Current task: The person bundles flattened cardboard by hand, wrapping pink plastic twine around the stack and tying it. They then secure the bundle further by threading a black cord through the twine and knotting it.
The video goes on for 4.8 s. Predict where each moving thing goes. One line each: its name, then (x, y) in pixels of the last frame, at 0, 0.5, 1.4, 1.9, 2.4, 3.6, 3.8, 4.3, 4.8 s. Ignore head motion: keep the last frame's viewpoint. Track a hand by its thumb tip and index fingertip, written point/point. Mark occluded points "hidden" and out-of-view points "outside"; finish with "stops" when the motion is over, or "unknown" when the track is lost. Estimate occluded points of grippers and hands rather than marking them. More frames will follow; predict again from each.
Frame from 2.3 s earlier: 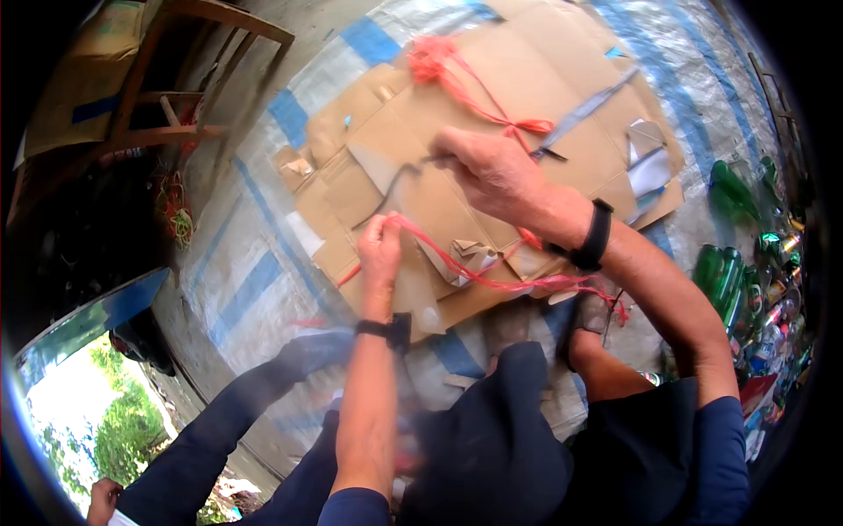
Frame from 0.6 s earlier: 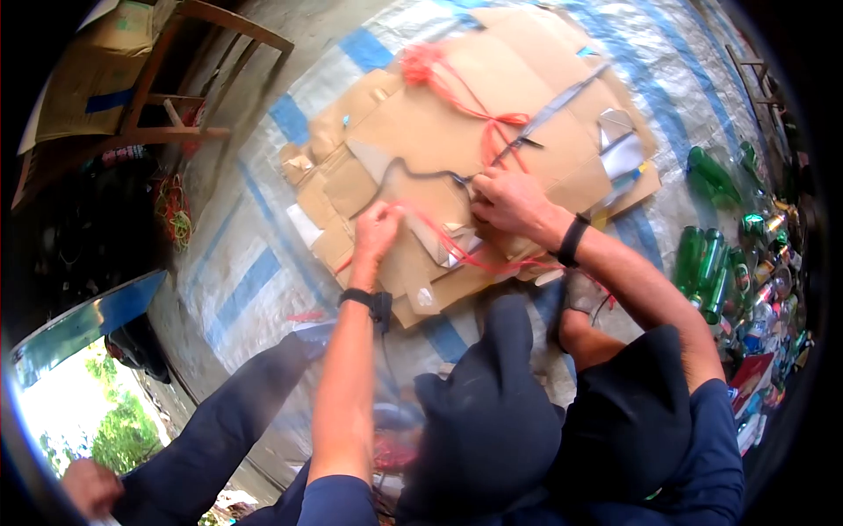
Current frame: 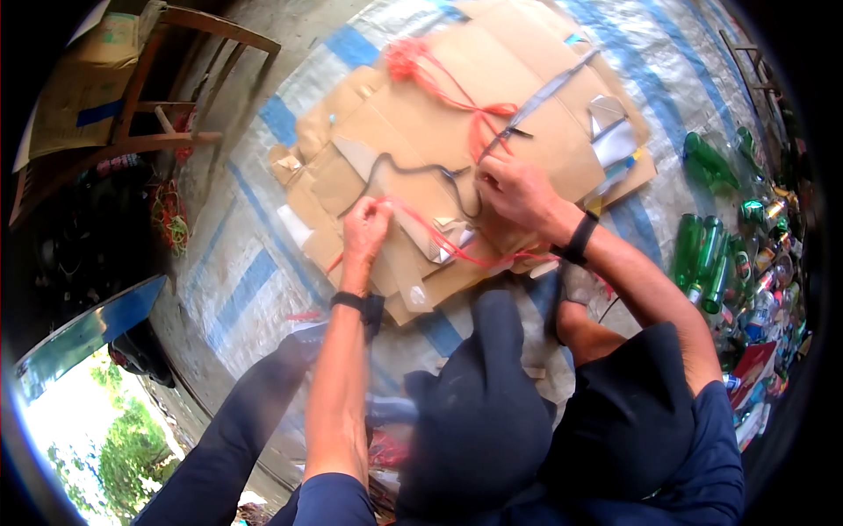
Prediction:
right hand: (485, 178)/(489, 175) (511, 163)/(516, 164) (517, 158)/(519, 157) (516, 158)/(520, 157) unknown

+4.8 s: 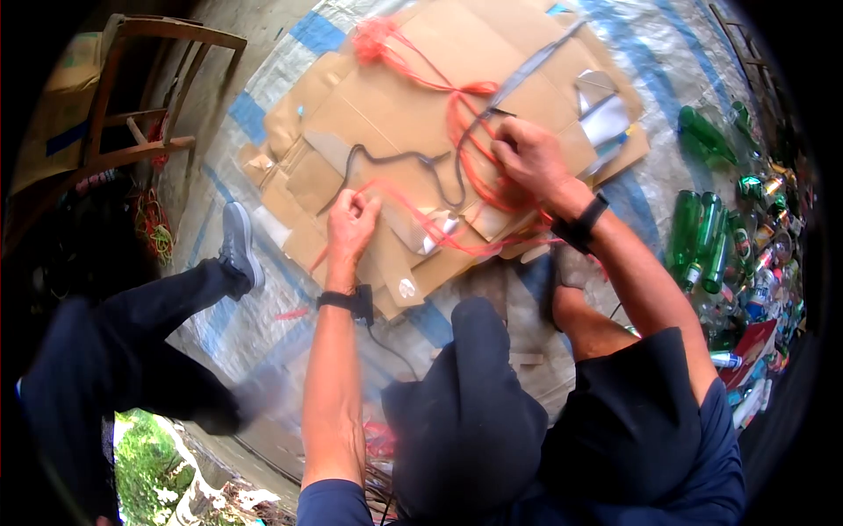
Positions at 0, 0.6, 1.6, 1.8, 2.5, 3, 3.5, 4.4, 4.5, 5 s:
black cord: (432, 166) (432, 166) (441, 103) (443, 101) (445, 99) (441, 98) (439, 96) (446, 96) (449, 92) (480, 14)
right hand: (500, 138)/(504, 138) (493, 134)/(495, 133) (453, 103)/(459, 95) (455, 99)/(464, 86) (461, 91)/(465, 85) (459, 95)/(467, 92) (453, 84)/(460, 79) (460, 71)/(468, 76) (460, 67)/(465, 73) outside

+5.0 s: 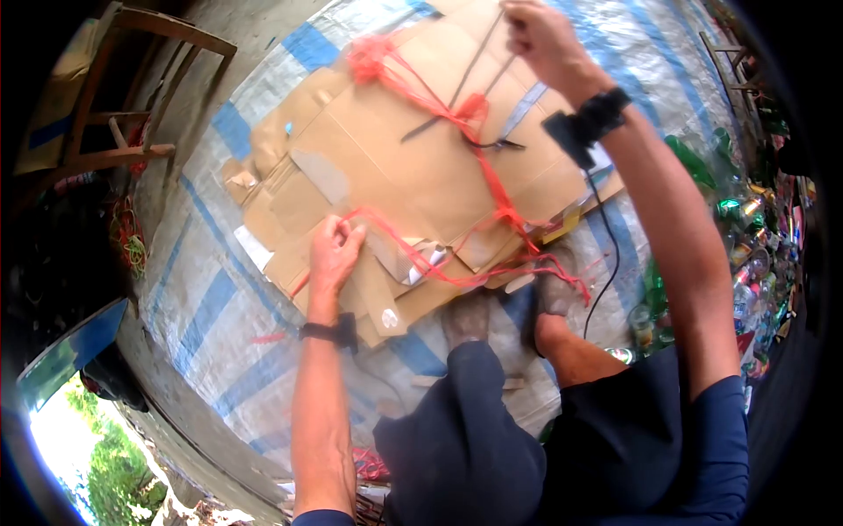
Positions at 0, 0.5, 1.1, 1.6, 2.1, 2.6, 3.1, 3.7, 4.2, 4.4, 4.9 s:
black cord: (487, 42) (570, 50) (616, 43) (585, 80) (543, 96) (524, 101) (520, 90) (544, 77) (553, 74) (555, 72) (559, 66)
right hand: (510, 7)/(507, 8) outside outside (600, 31)/(596, 25) (530, 109)/(533, 97) (527, 82)/(520, 82) (526, 46)/(515, 36) (552, 31)/(540, 24) (564, 30)/(552, 23) (567, 30)/(554, 23) (571, 19)/(556, 13)

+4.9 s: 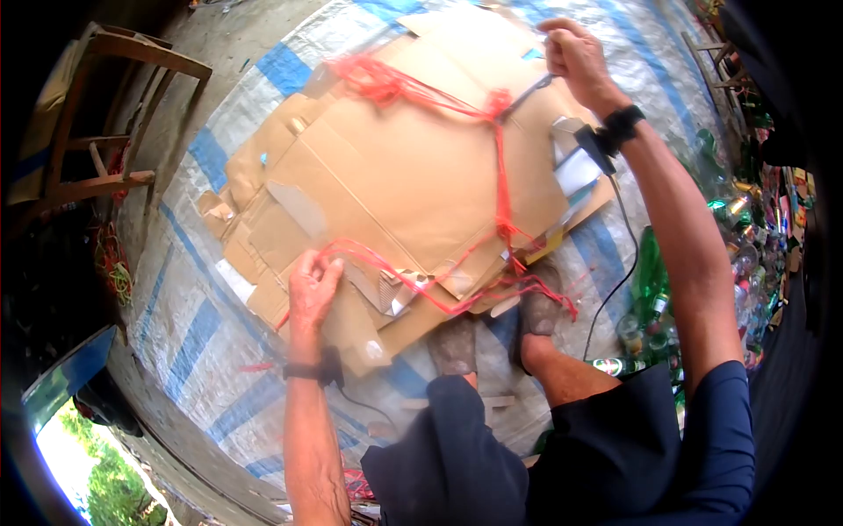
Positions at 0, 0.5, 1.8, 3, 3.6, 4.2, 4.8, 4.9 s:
pink plastic twine: (404, 281) (408, 283) (380, 260) (475, 271) (416, 228) (387, 206) (360, 190) (365, 191)
black cord: (540, 83) (528, 98) (262, 201) (452, 175) (412, 142) (353, 146) (379, 64) (405, 83)
left hand: (338, 259)/(330, 266) (323, 253)/(329, 255) (230, 220)/(246, 251) (309, 225)/(339, 244) (258, 169)/(290, 170) (255, 124)/(288, 122) (267, 111)/(298, 98) (267, 108)/(298, 98)
right hand: (553, 32)/(537, 26) (415, 96)/(400, 94) (312, 185)/(283, 192) (551, 79)/(549, 63) (497, 117)/(482, 89) (376, 170)/(378, 146) (426, 79)/(405, 118) (466, 43)/(433, 76)

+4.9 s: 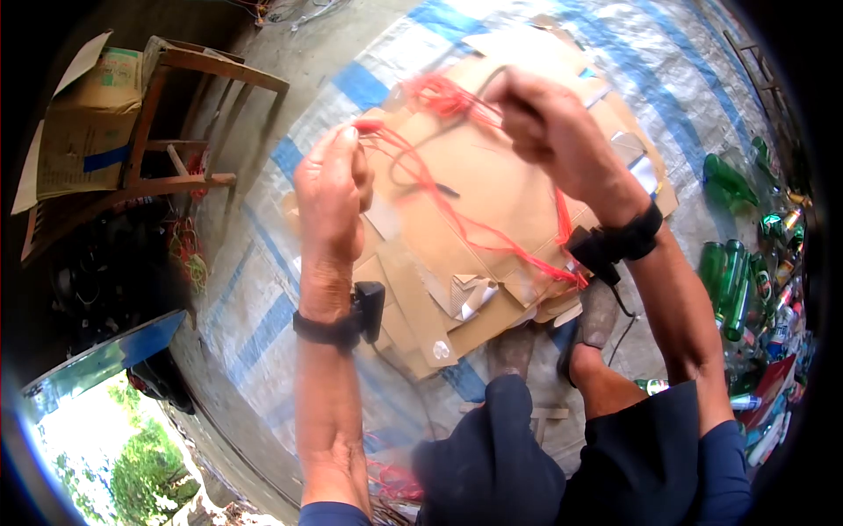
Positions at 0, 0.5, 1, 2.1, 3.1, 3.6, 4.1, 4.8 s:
pink plastic twine: (439, 200) (457, 219) (467, 213) (502, 196) (521, 189) (526, 181) (533, 177) (498, 230)
black cord: (468, 108) (453, 134) (453, 160) (466, 160) (484, 153) (481, 143) (480, 146) (478, 150)
left hand: (352, 128)/(378, 119) (422, 136)/(447, 142) (414, 179)/(422, 190) (365, 313)/(366, 311) (366, 307)/(366, 311) (369, 306)/(366, 313) (361, 302)/(358, 297) (327, 293)/(329, 294)
right hand: (516, 71)/(491, 101) (436, 157)/(429, 150) (461, 119)/(491, 136) (495, 103)/(507, 126) (539, 105)/(551, 126) (569, 92)/(580, 110) unknown

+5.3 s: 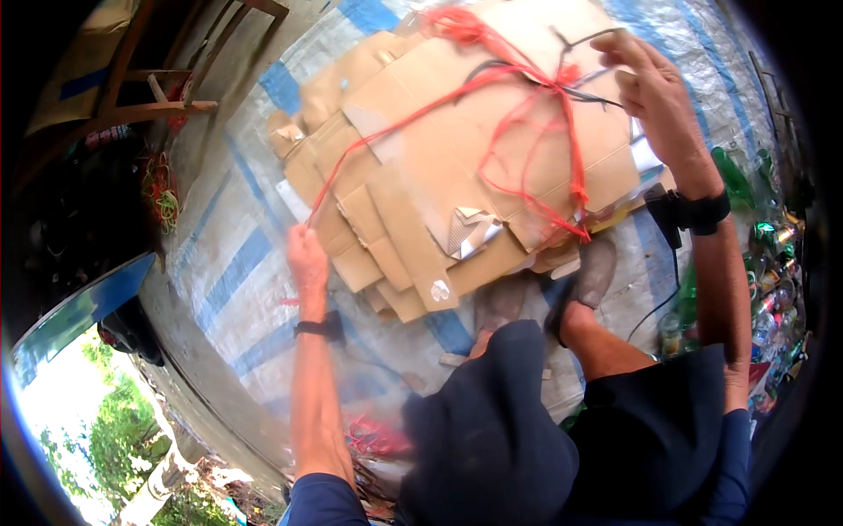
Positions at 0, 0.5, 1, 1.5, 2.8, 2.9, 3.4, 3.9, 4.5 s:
pink plastic twine: (498, 129) (460, 91) (468, 136) (473, 118) (494, 146) (493, 148) (506, 149) (503, 136) (497, 181)
black cord: (569, 53) (428, 165) (398, 179) (397, 173) (448, 189) (448, 189) (443, 187) (489, 133) (395, 178)
left hand: (309, 227)/(310, 227) (313, 222)/(314, 224) (318, 223)/(318, 223) (337, 215)/(336, 212) (436, 162)/(445, 169) (438, 167)/(445, 172) (471, 173)/(450, 161) (442, 166)/(438, 154) (444, 147)/(449, 156)
right hand: (619, 36)/(593, 43) (394, 233)/(405, 231) (401, 242)/(387, 232) (373, 238)/(368, 229) (280, 279)/(294, 263) (270, 285)/(283, 268) (271, 259)/(273, 252) (337, 190)/(340, 163) (460, 134)/(471, 132)

